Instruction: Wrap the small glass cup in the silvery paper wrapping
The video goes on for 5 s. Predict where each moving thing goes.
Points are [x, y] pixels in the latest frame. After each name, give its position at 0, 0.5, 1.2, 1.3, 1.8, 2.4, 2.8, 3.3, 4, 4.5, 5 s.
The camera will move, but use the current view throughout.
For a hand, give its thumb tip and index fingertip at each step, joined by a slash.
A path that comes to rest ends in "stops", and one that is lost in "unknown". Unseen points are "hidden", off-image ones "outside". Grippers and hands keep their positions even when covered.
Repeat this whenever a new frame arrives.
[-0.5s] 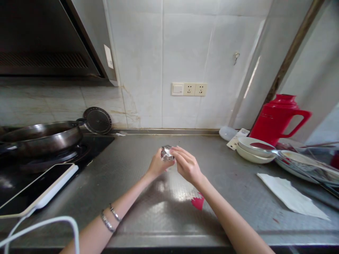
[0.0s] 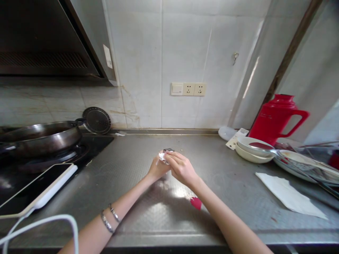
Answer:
small glass cup: [166, 154] [166, 154] [167, 155] [166, 154] [166, 155] [168, 158] [169, 158] stops
small silvery-white paper: [162, 157] [168, 151] [169, 149] [168, 150] [175, 142] [172, 148] [172, 148] [176, 147] [176, 150] [175, 148] [172, 153]
right hand: [172, 163]/[162, 157] [177, 155]/[169, 152] [176, 154]/[168, 153] [176, 155]/[168, 154] [179, 145]/[175, 146] [172, 158]/[170, 150] [171, 157]/[170, 152] [174, 151]/[173, 154] [176, 152]/[176, 155] [179, 151]/[177, 152] [176, 157]/[171, 154]

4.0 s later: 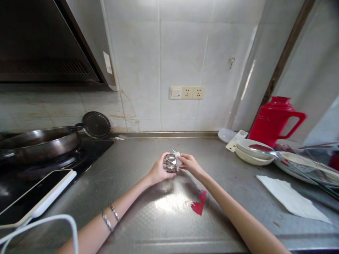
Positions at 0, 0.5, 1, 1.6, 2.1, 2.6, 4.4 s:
small silvery-white paper: [176, 154] [175, 152] [172, 158] [173, 155] [168, 161] [173, 156] [171, 157]
right hand: [176, 156]/[177, 159] [179, 155]/[177, 156] [176, 162]/[171, 159] [180, 160]/[173, 155] [175, 167]/[167, 162] [179, 160]/[172, 156] [180, 164]/[170, 158]

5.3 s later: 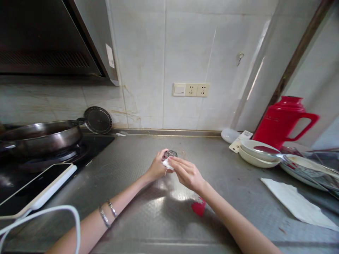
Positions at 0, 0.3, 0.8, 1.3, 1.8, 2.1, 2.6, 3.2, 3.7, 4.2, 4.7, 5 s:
small silvery-white paper: [167, 163] [174, 155] [173, 157] [173, 154] [167, 162] [173, 157] [169, 159] [173, 155] [168, 163] [172, 156] [179, 147] [175, 147]
left hand: [175, 171]/[170, 152] [179, 172]/[172, 153] [178, 164]/[170, 151] [180, 169]/[172, 154] [174, 163]/[167, 153] [177, 164]/[171, 154] [177, 165]/[172, 156] [180, 172]/[175, 159] [177, 164]/[172, 157] [178, 162]/[173, 154] [180, 169]/[174, 154] [180, 167]/[174, 152]
right hand: [177, 167]/[167, 162] [181, 159]/[174, 153] [179, 162]/[171, 156] [179, 159]/[173, 154] [174, 168]/[164, 162] [179, 163]/[170, 157] [177, 165]/[168, 160] [179, 160]/[172, 156] [176, 167]/[168, 164] [180, 162]/[172, 157] [183, 150]/[179, 151] [177, 157]/[174, 149]

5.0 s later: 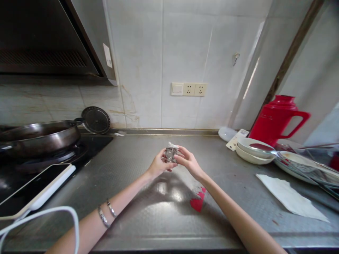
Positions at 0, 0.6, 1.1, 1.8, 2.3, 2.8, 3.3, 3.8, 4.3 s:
small glass cup: [171, 155] [175, 156] [171, 159] [171, 158] [169, 158] [171, 162] [170, 156] [172, 159] [167, 154]
small silvery-white paper: [173, 145] [178, 144] [175, 146] [175, 148] [171, 152] [170, 154] [165, 162] [170, 153] [162, 165]
left hand: [178, 165]/[173, 151] [177, 176]/[168, 144] [178, 172]/[172, 149] [178, 170]/[171, 150] [177, 166]/[169, 149] [178, 172]/[174, 153] [175, 168]/[170, 149] [179, 169]/[173, 150] [172, 162]/[167, 148]
right hand: [175, 155]/[173, 147] [178, 150]/[176, 147] [178, 149]/[174, 150] [180, 152]/[176, 152] [178, 158]/[171, 153] [179, 158]/[171, 154] [175, 165]/[165, 163] [180, 157]/[171, 152] [175, 165]/[164, 165]

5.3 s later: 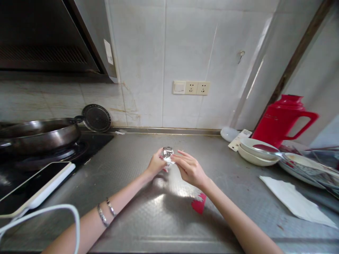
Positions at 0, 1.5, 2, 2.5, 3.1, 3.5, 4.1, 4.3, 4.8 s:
small glass cup: [167, 154] [172, 157] [175, 158] [172, 161] stops
small silvery-white paper: [168, 160] [175, 146] [179, 146] [176, 149] [180, 147] [175, 151] [180, 147] [176, 151] [181, 147]
left hand: [174, 160]/[170, 151] [180, 167]/[173, 149] [181, 176]/[169, 146] [180, 176]/[174, 152] [182, 174]/[173, 153] [181, 172]/[173, 154] [181, 172]/[173, 152] stops
right hand: [179, 163]/[169, 159] [176, 157]/[174, 148] [178, 151]/[176, 150] [180, 150]/[174, 154] [181, 150]/[180, 154] [179, 155]/[175, 157] [183, 152]/[179, 151] [179, 156]/[175, 154] [184, 151]/[180, 154]

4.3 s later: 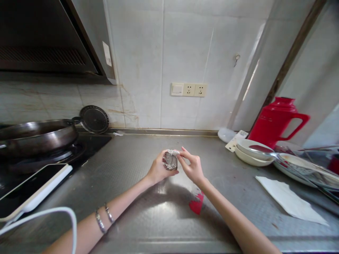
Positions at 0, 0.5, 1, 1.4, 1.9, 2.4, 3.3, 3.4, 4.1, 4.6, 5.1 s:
small silvery-white paper: [174, 152] [178, 148] [168, 158] [166, 163] [170, 155] [166, 161] [168, 160] [166, 161] [170, 154] [174, 150] [172, 148]
left hand: [179, 172]/[171, 153] [177, 172]/[170, 153] [179, 177]/[177, 158] [177, 175]/[171, 155] [179, 173]/[173, 155] [176, 170]/[170, 155] [178, 168]/[172, 158] [176, 167]/[170, 158] [178, 167]/[171, 156] [176, 164]/[169, 154] [179, 170]/[172, 154]
right hand: [177, 157]/[173, 155] [182, 152]/[178, 155] [176, 163]/[168, 159] [174, 166]/[166, 163] [177, 159]/[170, 155] [175, 166]/[166, 162] [176, 163]/[168, 159] [175, 165]/[167, 161] [179, 159]/[171, 155] [180, 156]/[174, 154] [176, 153]/[172, 153]

